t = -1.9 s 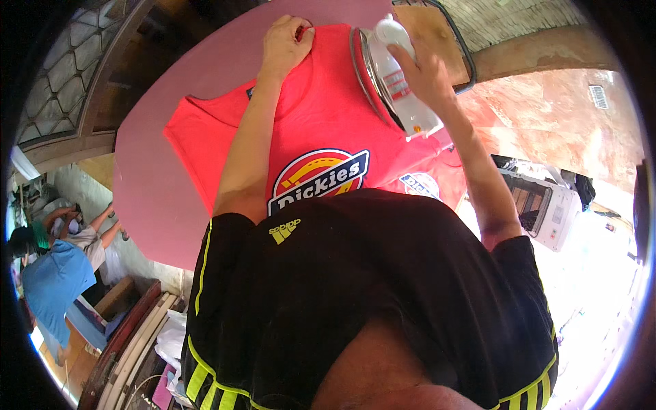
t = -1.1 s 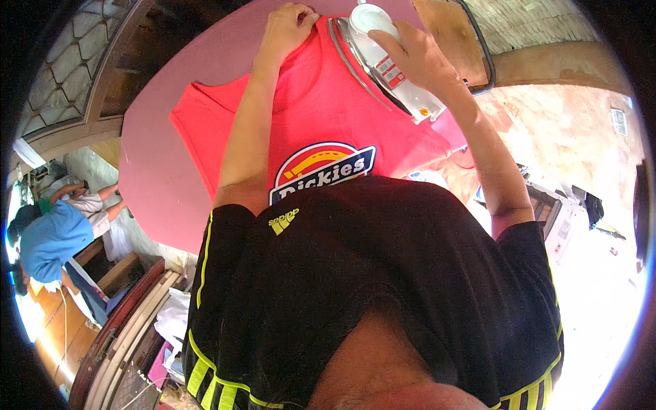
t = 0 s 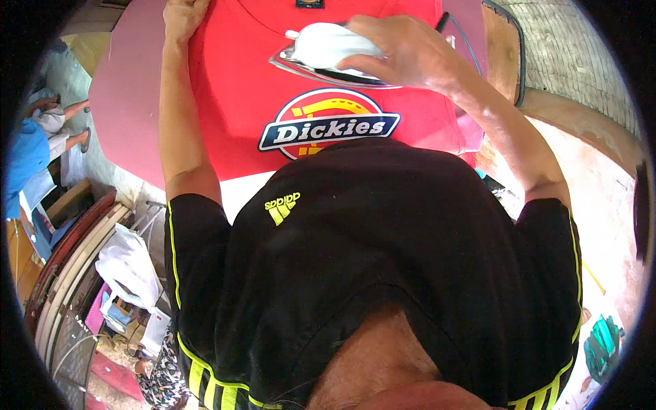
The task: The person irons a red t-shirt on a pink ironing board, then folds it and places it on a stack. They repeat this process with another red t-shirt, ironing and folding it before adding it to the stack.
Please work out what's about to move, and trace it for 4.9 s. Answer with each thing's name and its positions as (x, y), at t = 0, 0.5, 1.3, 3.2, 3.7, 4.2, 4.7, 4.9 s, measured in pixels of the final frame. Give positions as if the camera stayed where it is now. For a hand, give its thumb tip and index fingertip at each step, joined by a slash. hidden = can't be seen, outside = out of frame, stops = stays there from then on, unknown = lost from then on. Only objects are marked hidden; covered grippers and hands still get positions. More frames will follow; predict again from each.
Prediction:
white clothes iron: (338, 56) (328, 44) (250, 10) (220, 17) (247, 40) (213, 105) (271, 34) (466, 9)
red Dickies sleeveless shirt: (323, 94) (319, 92) (302, 81) (292, 84) (293, 99) (293, 104) (312, 92) (312, 92)
left hand: outside outside (190, 0)/outside (158, 49)/(157, 51) (197, 147)/(191, 156) (192, 150)/(191, 153) (181, 129)/(172, 122) (264, 49)/(245, 28)
right hand: (345, 67)/(346, 35) (327, 43)/(341, 20) outside (189, 1)/outside (229, 36)/(236, 18) (211, 112)/(207, 81) (248, 41)/(258, 14) outside

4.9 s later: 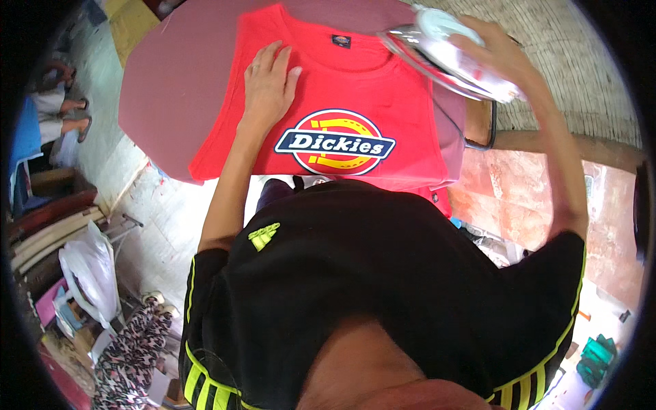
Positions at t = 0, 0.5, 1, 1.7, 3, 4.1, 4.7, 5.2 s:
white clothes iron: (449, 55) (419, 87) (352, 76) (355, 83) (292, 35) (412, 70) (426, 94) (420, 94)
left hand: (296, 69)/(286, 49) (289, 42)/(273, 19) (270, 40)/(263, 18) (273, 38)/(266, 16) (249, 26)/(250, 11) (349, 105)/(353, 71) (357, 103)/(364, 75) (350, 87)/(356, 65)
right hand: (457, 39)/(459, 21) (423, 78)/(424, 64) (352, 72)/(356, 53) (354, 81)/(366, 69) outside (419, 43)/(428, 45) (441, 70)/(445, 63) (430, 55)/(436, 60)

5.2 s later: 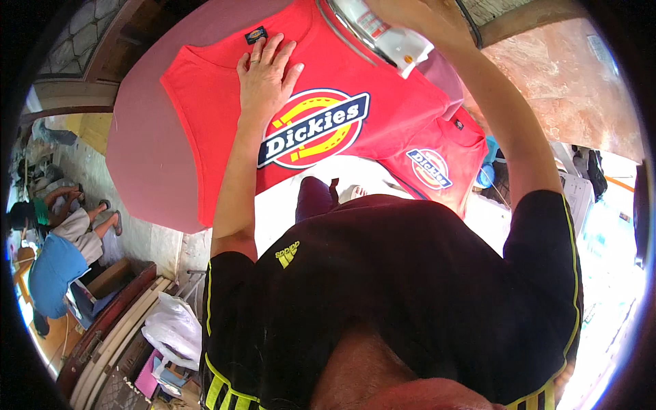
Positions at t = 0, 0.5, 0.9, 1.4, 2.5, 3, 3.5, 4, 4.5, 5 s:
white clothes iron: (374, 31) (387, 51) (345, 49) (301, 54) (289, 38) (225, 21) outside (501, 44) (440, 78) (368, 13)
left hand: (299, 66)/(292, 43) (296, 65)/(283, 43) (364, 117)/(352, 89) (243, 99)/(229, 100) (235, 76)/(201, 70) (235, 80)/(202, 69) (226, 78)/(197, 65) (376, 68)/(365, 41) (331, 8)/outside outside
right hand: outside (373, 31)/(373, 19) (328, 32)/(335, 14) (304, 33)/(303, 16) (327, 41)/(326, 25) (265, 22)/(262, 4) outside (497, 23)/(494, 20) (444, 87)/(454, 75) outside

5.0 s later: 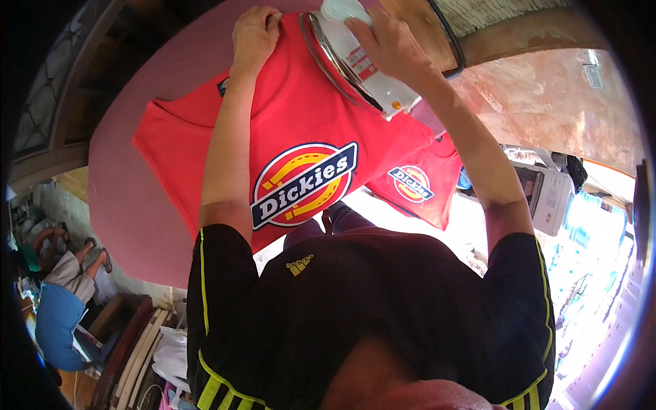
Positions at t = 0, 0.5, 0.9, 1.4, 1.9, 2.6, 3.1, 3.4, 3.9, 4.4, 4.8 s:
white clothes iron: (357, 61) (350, 51) (419, 74) (451, 51) (435, 31) (451, 55) (451, 55) (451, 55) (445, 37) (443, 39) (375, 77)
red Dickies sleeveless shirt: (287, 128) (290, 127) (286, 124) (279, 129) (268, 140) (282, 137) (275, 141) (273, 134) stops
left hand: (279, 14)/(276, 11) (283, 17)/(279, 16) (276, 18)/(274, 9) (183, 189)/(161, 187) (193, 228)/(178, 229) (209, 262)/(199, 265) (204, 259)/(191, 265) (215, 211)/(191, 205) (177, 110)/(160, 100) (173, 113)/(154, 102) (152, 118)/(143, 110)
right hand: (351, 25)/(358, 10) (344, 13)/outside (411, 38)/(413, 38) (446, 15)/(446, 20) outside/(435, 6) (416, 115)/(426, 105) (410, 109)/(419, 103) (441, 71)/(447, 58) (449, 23)/(459, 11) (450, 6)/(450, 17) (398, 9)/(394, 19)

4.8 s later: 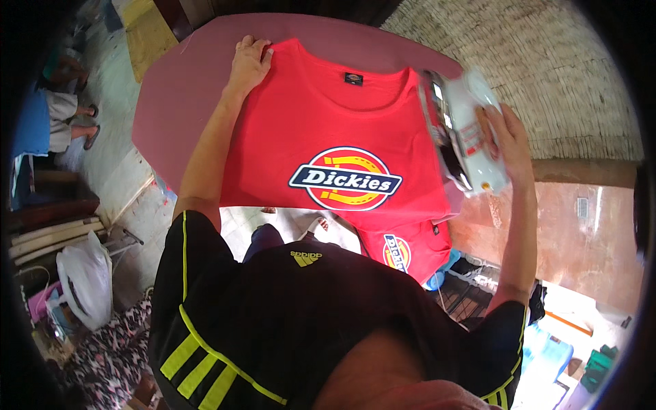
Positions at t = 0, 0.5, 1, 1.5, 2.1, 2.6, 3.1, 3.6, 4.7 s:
white clothes iron: (463, 131) (301, 72) (281, 65) (281, 89) (293, 70) (301, 88) (284, 98) (279, 107) (346, 120)
red Dickies sleeveless shirt: (343, 135) (337, 150) (333, 151) (323, 164) (335, 154) (337, 152) (330, 153) (336, 145) (337, 152)
left hand: (271, 51)/(268, 40) (272, 49)/(270, 48) (266, 49)/(268, 47) (264, 47)/(266, 50) (273, 48)/(272, 48) (260, 49)/(264, 52) (225, 172)/(211, 179) (217, 168)/(208, 171) (280, 80)/(287, 63)
right hand: (488, 108)/(480, 114) (300, 44)/(325, 49) (287, 46)/(302, 47) (295, 66)/(307, 74) (301, 42)/(312, 37) (313, 71)/(318, 68) (288, 82)/(292, 72) (259, 96)/(266, 82) (341, 109)/(352, 92)

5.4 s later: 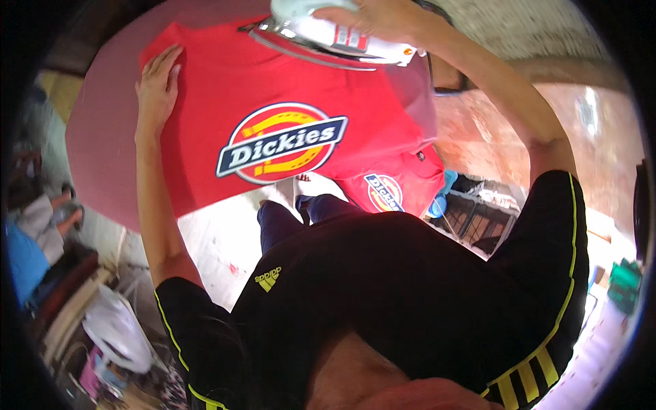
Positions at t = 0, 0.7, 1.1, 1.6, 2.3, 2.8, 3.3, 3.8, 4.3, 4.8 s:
white clothes iron: (330, 35) (459, 66) (446, 56) (444, 72) hidden hidden hidden hidden hidden hidden
red Dickies sleeveless shirt: (282, 105) (282, 105) (282, 105) (267, 103) (270, 112) (338, 242) (381, 273) (447, 197) (377, 173) (373, 173)
left hand: (183, 60)/(186, 42) (464, 185)/(468, 145) (334, 164)/(337, 144) (163, 199)/(138, 193) (166, 215)/(164, 209) (121, 296)/(115, 281) (316, 210)/(323, 202) (392, 134)/(396, 127) (302, 154)/(297, 152) (299, 160)/(290, 147)
right hand: (325, 16)/(333, 0) (475, 28)/(471, 40) (456, 28)/(454, 35) (462, 42)/(474, 38) (405, 144)/(404, 139) (458, 279)/(458, 273) (470, 298)/(471, 292) (479, 276)/(481, 271) (402, 252)/(403, 250) (399, 252)/(400, 249)

